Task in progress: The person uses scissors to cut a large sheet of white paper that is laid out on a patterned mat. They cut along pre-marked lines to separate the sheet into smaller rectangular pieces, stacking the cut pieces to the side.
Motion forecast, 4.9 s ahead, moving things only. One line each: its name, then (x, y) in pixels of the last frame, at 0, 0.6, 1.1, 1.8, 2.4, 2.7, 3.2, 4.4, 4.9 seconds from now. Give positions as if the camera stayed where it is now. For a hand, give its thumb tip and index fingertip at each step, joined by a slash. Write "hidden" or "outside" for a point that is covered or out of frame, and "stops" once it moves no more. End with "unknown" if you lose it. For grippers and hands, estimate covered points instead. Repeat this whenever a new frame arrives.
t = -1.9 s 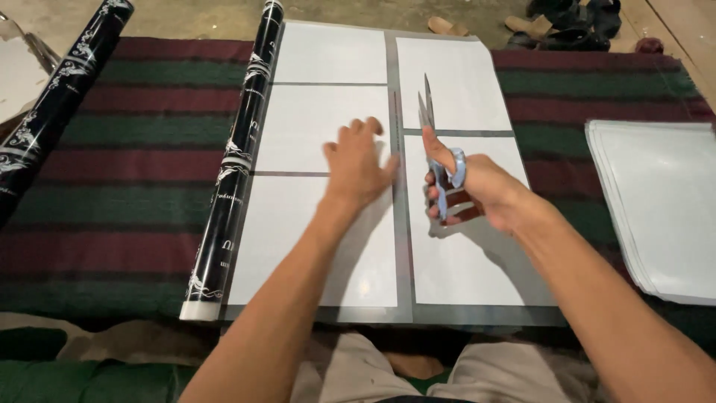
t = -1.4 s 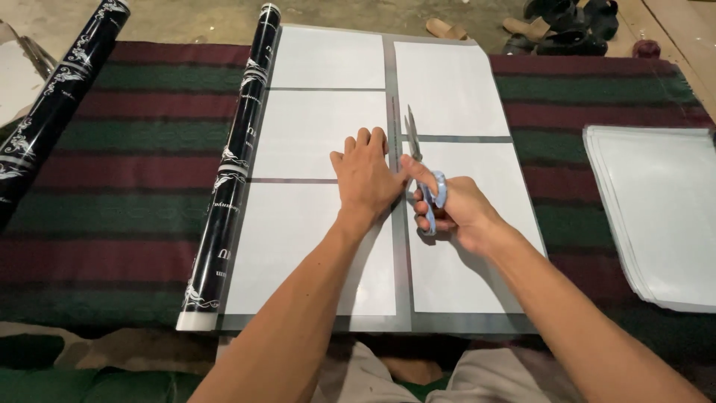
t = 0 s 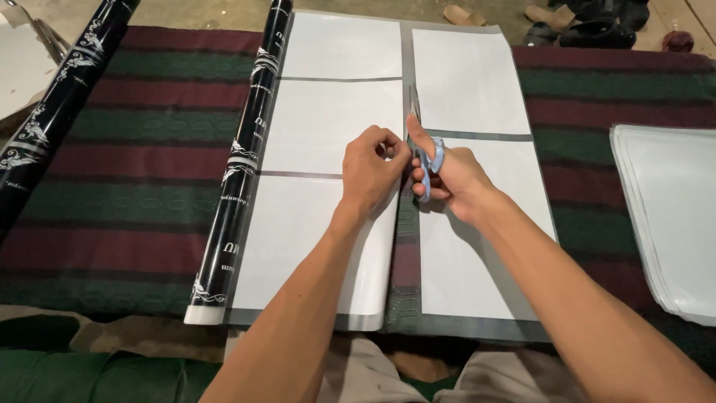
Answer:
blue-handled scissors: (422, 146) (420, 142) (420, 136) (419, 129) (418, 114) (416, 102) (412, 90) (419, 87) (458, 98)
left hand: (404, 147)/(398, 157) (403, 148)/(400, 156) (403, 146)/(398, 154) (402, 144)/(400, 154) (401, 144)/(398, 153) (402, 146)/(399, 154) (400, 150)/(393, 160) (397, 153)/(388, 160) (370, 127)/(356, 126)
right hand: (406, 116)/(415, 164) (403, 116)/(413, 162) (399, 111)/(411, 154) (398, 105)/(411, 150) (396, 92)/(411, 136) (395, 80)/(409, 125) (390, 64)/(410, 101) (391, 67)/(414, 93) (432, 139)/(472, 138)

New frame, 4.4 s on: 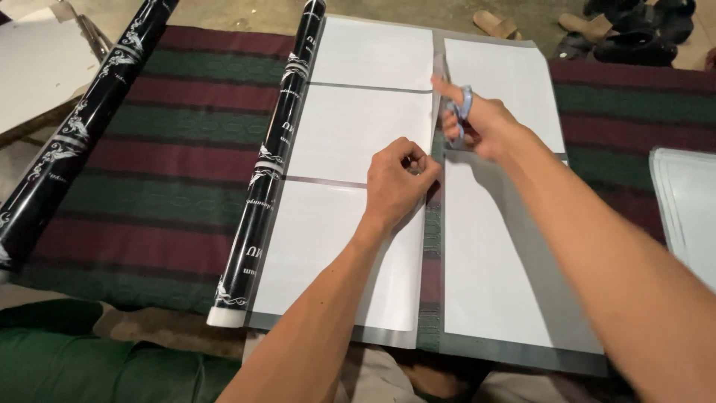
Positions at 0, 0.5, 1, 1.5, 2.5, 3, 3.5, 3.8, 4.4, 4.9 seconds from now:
blue-handled scissors: (454, 101) (494, 114) (495, 143) (506, 110) (460, 121) (453, 116) (455, 109) (456, 99) (455, 88) (451, 77)
black printed roll: (272, 153) (272, 153) (266, 171) (259, 181) stops
large white paneled sheet: (388, 168) (413, 180) (422, 201) (414, 214) (396, 199) (401, 195) (405, 192) (404, 190) (398, 181) (393, 174)
left hand: (427, 167)/(418, 173) (399, 137)/(386, 135) (380, 166)/(337, 141) (432, 172)/(409, 136) (443, 158)/(430, 167) (444, 165)/(430, 169) (445, 165)/(432, 170) (443, 165)/(432, 170) (440, 165)/(431, 168) (437, 166)/(430, 169)
right hand: (427, 80)/(448, 107) (464, 154)/(505, 155) (458, 181)/(504, 186) (485, 146)/(502, 156) (444, 73)/(457, 123) (436, 81)/(443, 122) (435, 74)/(444, 117) (435, 64)/(443, 108) (435, 51)/(446, 94) (431, 39)/(447, 81)

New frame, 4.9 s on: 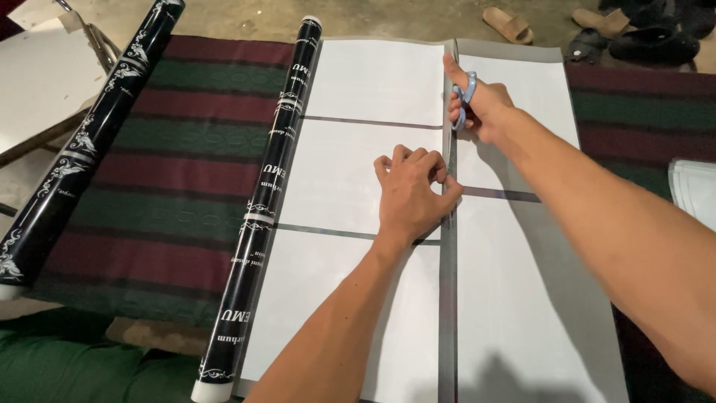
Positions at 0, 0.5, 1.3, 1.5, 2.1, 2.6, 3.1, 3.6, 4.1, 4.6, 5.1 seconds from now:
blue-handled scissors: (461, 90) (478, 86) (592, 156) (601, 148) (620, 49) (480, 150) (495, 152) (499, 157) (536, 153) (559, 148) (531, 184)
large white paneled sheet: (399, 209) (399, 214) (368, 235) stops
white sheet piece with clear border: hidden hidden (519, 218) (522, 215) (490, 142) (382, 148) (372, 157) (371, 157) (377, 152) (387, 144) (446, 134)
left hand: (446, 182)/(438, 185) (446, 183)/(439, 184) (462, 190)/(452, 181) (480, 192)/(461, 182) (438, 138)/(426, 156) (364, 173)/(329, 176) (351, 186)/(290, 176) (317, 146)/(247, 119) (320, 150)/(279, 124) (350, 159)/(296, 153) (441, 165)/(418, 165)
right hand: (440, 51)/(457, 94) (451, 58)/(468, 94) (556, 201)/(595, 197) (571, 201)/(598, 192) (574, 94)/(608, 91) (478, 199)/(496, 189) (470, 193)/(507, 189) (469, 194)/(508, 193) (505, 190)/(537, 193) (527, 195)/(570, 186) (487, 208)/(506, 227)

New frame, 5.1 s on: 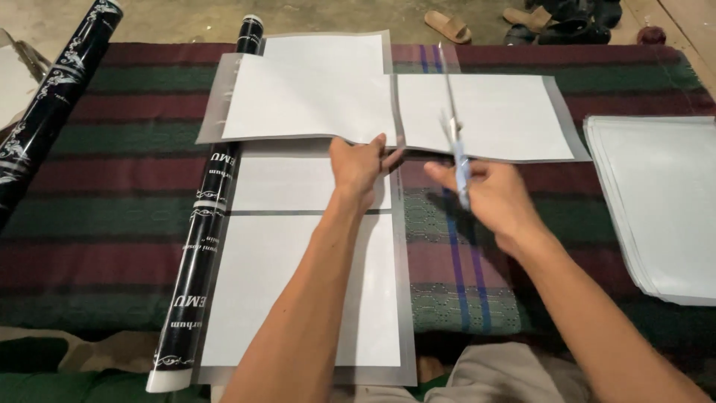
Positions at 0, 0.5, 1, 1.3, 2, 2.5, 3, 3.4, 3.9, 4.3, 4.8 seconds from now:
blue-handled scissors: (456, 140) (434, 178) (431, 198) (429, 205) (431, 185) stops
white sheet piece with clear border: (383, 110) (397, 108) stops
left hand: (381, 138)/(363, 143) (392, 132)/(387, 140) (391, 131)/(391, 142) (394, 127)/(391, 139) (404, 129)/(402, 143) (402, 129)/(401, 144) (404, 129)/(402, 144) (408, 126)/(404, 141) (409, 127)/(404, 142) (408, 129)/(405, 143) (402, 137)/(400, 147)
right hand: (421, 166)/(443, 185) (414, 175)/(426, 213) (415, 182)/(421, 235) (415, 182)/(421, 242) (414, 163)/(417, 219) (413, 163)/(419, 216) (411, 169)/(418, 218) (408, 167)/(416, 215) (412, 169)/(420, 217) stops

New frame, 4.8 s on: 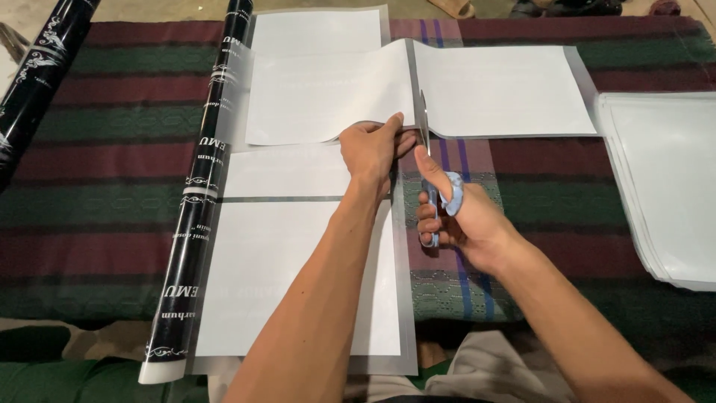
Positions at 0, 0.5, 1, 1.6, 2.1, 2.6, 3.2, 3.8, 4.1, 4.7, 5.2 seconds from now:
blue-handled scissors: (431, 168) (430, 168) (428, 167) (428, 164) (429, 168) (432, 157) (433, 153) (430, 152) (431, 143) (432, 132) (430, 121)
right hand: (415, 149)/(420, 200) (411, 152)/(417, 202) (408, 150)/(416, 200) (415, 146)/(417, 196) (410, 154)/(418, 200) (416, 137)/(424, 186) (418, 131)/(425, 180) (414, 132)/(423, 178) (416, 119)/(425, 169) (417, 106)/(425, 156) (414, 88)/(420, 143)

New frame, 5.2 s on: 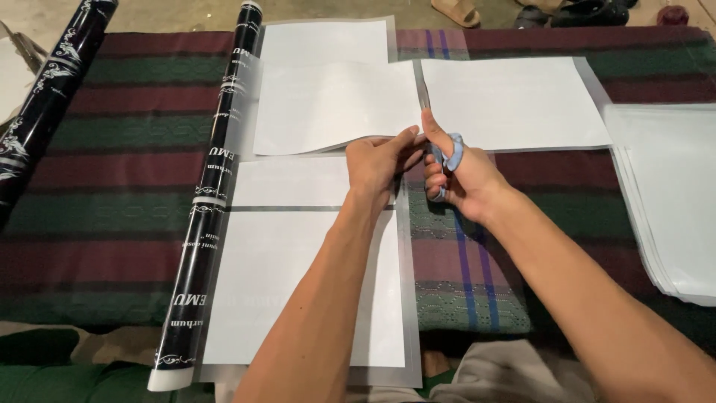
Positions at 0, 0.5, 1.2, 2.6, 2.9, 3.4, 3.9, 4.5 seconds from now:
blue-handled scissors: (436, 134) (438, 125) (435, 114) (434, 107) (434, 104) (444, 139) (435, 170) (440, 212)
white sheet piece with clear border: (406, 101) (407, 102) (405, 101) (403, 100) (403, 100) (328, 106) (322, 109) (383, 120)
left hand: (417, 130)/(409, 142) (421, 130)/(415, 142) (426, 127)/(418, 139) (428, 122)/(421, 135) (431, 121)/(424, 132) (393, 115)/(390, 131) (386, 108)/(379, 139) (471, 128)/(460, 148)
right hand: (421, 103)/(426, 156) (422, 96)/(430, 145) (417, 86)/(427, 132) (415, 87)/(428, 128) (414, 78)/(427, 120) (412, 118)/(432, 158) (423, 211)/(462, 225) (494, 78)/(481, 140)

